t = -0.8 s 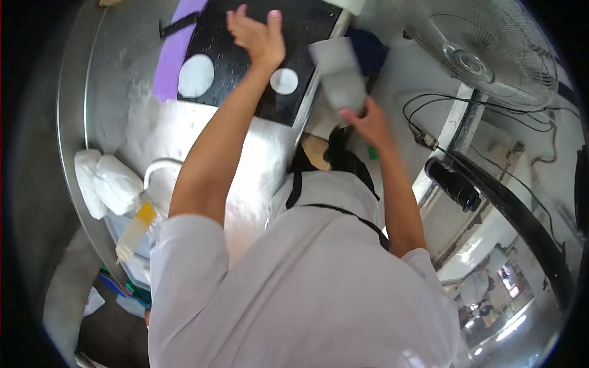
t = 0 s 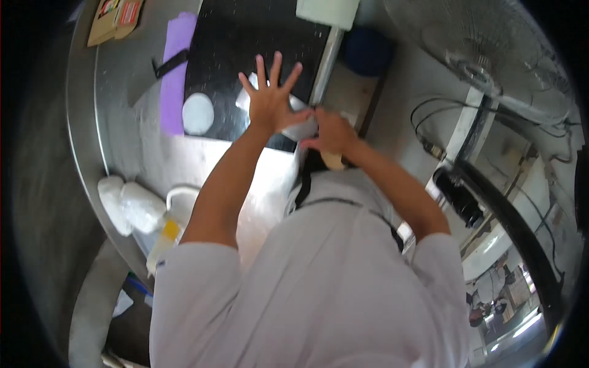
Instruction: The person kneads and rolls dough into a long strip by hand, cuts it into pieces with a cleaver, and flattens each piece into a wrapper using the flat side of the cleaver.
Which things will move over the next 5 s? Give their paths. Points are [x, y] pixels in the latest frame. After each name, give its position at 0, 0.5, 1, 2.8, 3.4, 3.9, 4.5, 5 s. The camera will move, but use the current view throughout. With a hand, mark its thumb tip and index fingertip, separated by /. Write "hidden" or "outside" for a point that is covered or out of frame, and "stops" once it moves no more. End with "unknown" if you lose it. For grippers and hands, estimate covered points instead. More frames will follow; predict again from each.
cleaver with green handle: [293, 118] [306, 116] [309, 105] hidden [296, 156] [314, 94] [321, 78] [314, 74]
round white dough wrapper: [282, 106] [282, 106] [282, 106] [282, 106] [270, 100] [215, 82] [216, 83] [197, 108]
left hand: [309, 105]/[301, 59] [319, 112]/[321, 66] [321, 104]/[314, 58] unknown
right hand: [306, 137]/[314, 104] [307, 142]/[321, 113] [319, 132]/[330, 100] unknown

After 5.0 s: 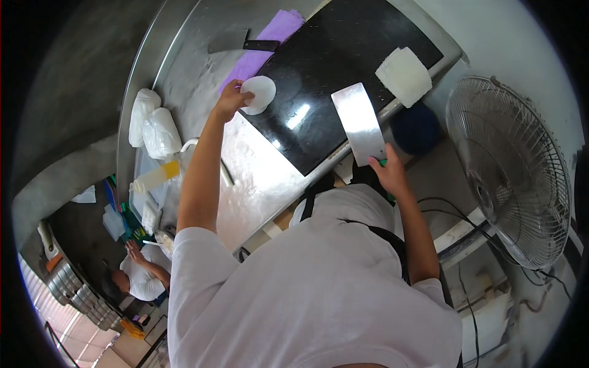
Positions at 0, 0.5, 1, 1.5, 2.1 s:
cleaver with green handle: [360, 126] [320, 148] [241, 196] [254, 186] [403, 159]
long white dough strip: [192, 142] [204, 153] [208, 173] [207, 159] [207, 159]
small white dough piece: hidden hidden hidden [232, 194] [327, 138]
left hand: [254, 93]/[249, 84] [233, 178]/[223, 171] [237, 204]/[231, 200] [237, 193]/[233, 194] [328, 137]/[331, 123]
right hand: [370, 158]/[379, 150] [334, 176]/[341, 167] [261, 203]/[259, 195] [272, 207]/[278, 198] [390, 188]/[396, 185]

